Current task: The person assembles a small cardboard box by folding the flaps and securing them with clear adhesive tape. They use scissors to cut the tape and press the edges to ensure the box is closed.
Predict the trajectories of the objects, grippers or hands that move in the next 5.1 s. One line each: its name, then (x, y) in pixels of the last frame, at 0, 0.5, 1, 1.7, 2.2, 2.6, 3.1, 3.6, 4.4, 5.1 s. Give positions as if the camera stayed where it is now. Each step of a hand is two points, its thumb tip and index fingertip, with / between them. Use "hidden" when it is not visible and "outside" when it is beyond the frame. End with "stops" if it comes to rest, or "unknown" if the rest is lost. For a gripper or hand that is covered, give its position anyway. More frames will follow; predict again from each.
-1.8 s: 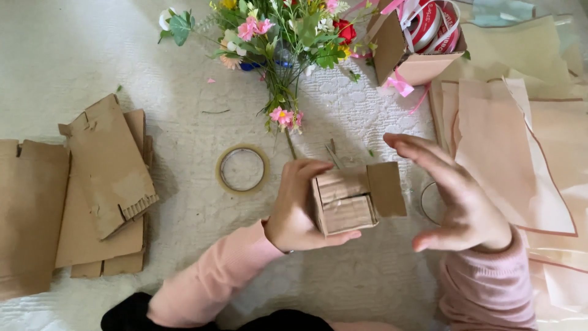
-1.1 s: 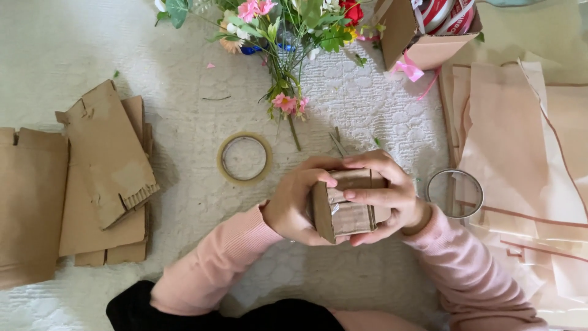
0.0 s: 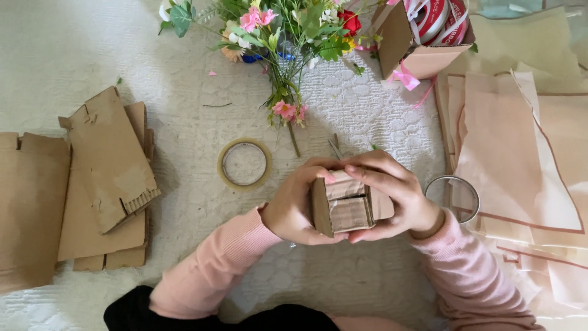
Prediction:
small cardboard box: (347, 202) (304, 153) (308, 175) stops
blue-handled scissors: (335, 150) (335, 150) (358, 196) (367, 192) (348, 219) (345, 205) (348, 209) (358, 216) (356, 211) (356, 204)
left hand: (349, 236)/(331, 179) (325, 193)/(266, 119) (319, 188)/(247, 127) (358, 231)/(346, 200) (362, 230)/(352, 213) (344, 214)/(350, 206) (356, 225)/(351, 202) (347, 236)/(349, 222) (349, 232)/(346, 221) (348, 222)/(350, 210)
right hand: (350, 239)/(350, 173) (394, 158)/(391, 185) (351, 177)/(362, 176) (368, 174)/(363, 166) (359, 205)/(352, 200) (351, 216)/(362, 200) (348, 246)/(369, 219) (394, 240)/(385, 209) (369, 200)/(372, 202) (405, 192)/(390, 194)

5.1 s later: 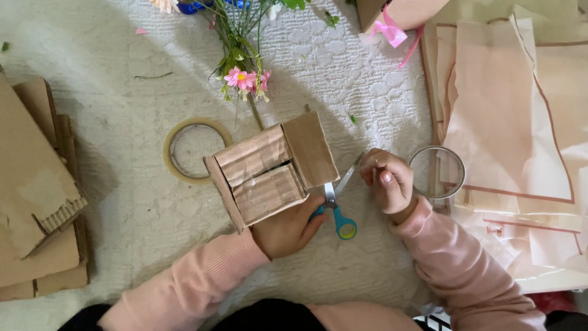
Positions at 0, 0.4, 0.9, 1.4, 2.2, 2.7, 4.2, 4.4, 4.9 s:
blue-handled scissors: (332, 202) (333, 205) (333, 207) (343, 234) (340, 219) (342, 228) (330, 198) (328, 196) (327, 192)
left hand: (325, 214)/(326, 199) (325, 220)/(328, 202) (324, 220)/(331, 202) (328, 240)/(343, 228) (328, 232)/(340, 215) (331, 239)/(343, 224) (323, 210)/(328, 192) (322, 208)/(325, 187) (326, 205)/(325, 181)
right hand: (388, 174)/(371, 175) (379, 165)/(375, 175) (362, 156)/(378, 171) (360, 200)/(337, 185) (367, 147)/(360, 148) (364, 179)/(355, 181) (371, 143)/(369, 146) (367, 141)/(363, 141) (374, 141)/(370, 138)

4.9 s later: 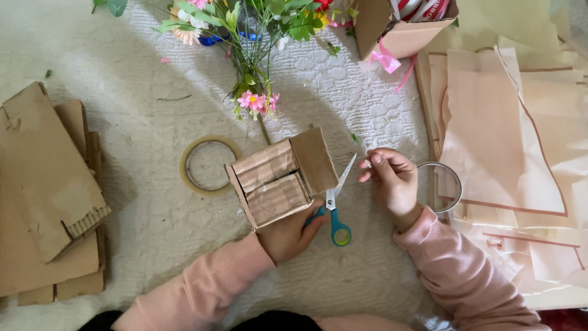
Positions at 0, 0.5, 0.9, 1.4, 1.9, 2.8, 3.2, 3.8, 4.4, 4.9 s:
left hand: (330, 216)/(329, 194) (328, 215)/(328, 195) (330, 214)/(328, 193) (331, 219)/(326, 205) (332, 222)/(328, 208) (330, 221)/(327, 206) (329, 221)/(326, 205) (332, 216)/(328, 194) (333, 231)/(333, 196) (335, 242)/(345, 224)
right hand: (375, 157)/(371, 155) (364, 161)/(364, 153) (367, 164)/(364, 162) (347, 180)/(352, 175) (361, 165)/(365, 167) (348, 178)/(354, 178) (367, 164)/(373, 166) (360, 167)/(365, 165) (356, 161)/(357, 157) (370, 164)/(363, 186)

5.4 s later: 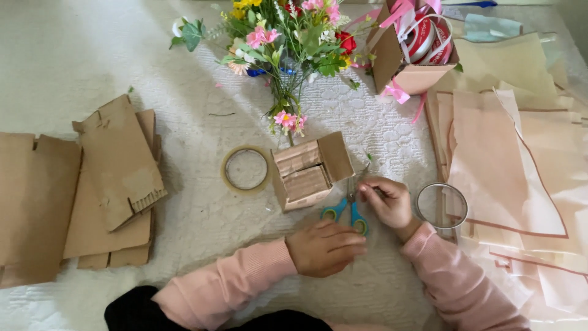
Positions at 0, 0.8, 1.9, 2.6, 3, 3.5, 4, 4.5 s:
small cardboard box: (307, 172) (307, 172) (294, 178) (301, 194) (298, 200) (295, 210) (304, 211) (306, 208)
left hand: (353, 256)/(366, 249) (307, 204)/(288, 183) (303, 215)/(288, 179) (302, 230)/(290, 191) (295, 239)/(265, 200) (285, 216)/(267, 214) (298, 221)/(312, 214) (296, 219)/(315, 212)
right hand: (363, 187)/(359, 189) (367, 176)/(363, 173) (328, 166)/(314, 150) (328, 193)/(311, 173) (328, 201)/(311, 180) (326, 216)/(312, 193) (326, 215)/(319, 188) (324, 209)/(315, 190)

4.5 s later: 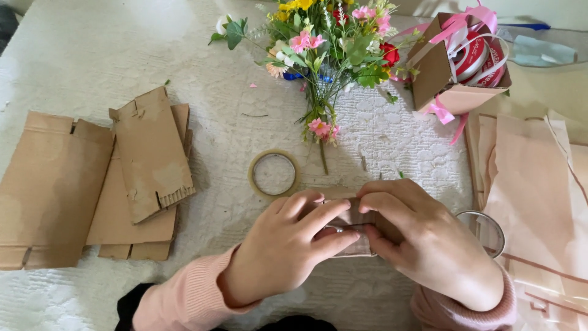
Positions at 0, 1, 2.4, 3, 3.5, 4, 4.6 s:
small cardboard box: (353, 226) (340, 210) (337, 214) (347, 216) (344, 206) (347, 197) (350, 196)
left hand: (340, 235)/(360, 230) (339, 220)/(333, 195) (325, 206)/(323, 205) (333, 206)/(338, 202) (326, 198)/(332, 190) (340, 234)/(341, 194) (342, 233)/(341, 223)
right hand: (367, 227)/(362, 207) (363, 217)/(373, 221) (352, 217)/(335, 200) (373, 231)/(346, 213) (358, 251)/(335, 204) (366, 225)/(348, 198) (372, 225)/(353, 202)

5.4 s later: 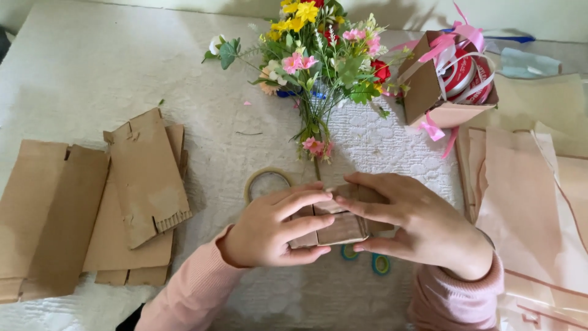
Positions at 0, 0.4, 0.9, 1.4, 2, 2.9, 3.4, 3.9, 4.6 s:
small cardboard box: (338, 217) (340, 214) (337, 213) (338, 217) (335, 215) (333, 214) (337, 223) (336, 238) (333, 233)
left hand: (330, 250)/(330, 221) (331, 245)/(332, 220) (327, 241)/(331, 199) (328, 244)/(332, 201) (325, 241)/(330, 200) (324, 239)/(327, 202) (326, 253)/(332, 212) (325, 245)/(335, 230) (321, 239)/(323, 213)
right hand: (356, 249)/(336, 201) (354, 248)/(339, 192) (357, 248)/(343, 175) (357, 248)/(336, 196) (354, 246)/(333, 194) (350, 248)/(330, 195) (375, 237)/(356, 182) (363, 241)/(348, 205) (364, 227)/(352, 217)

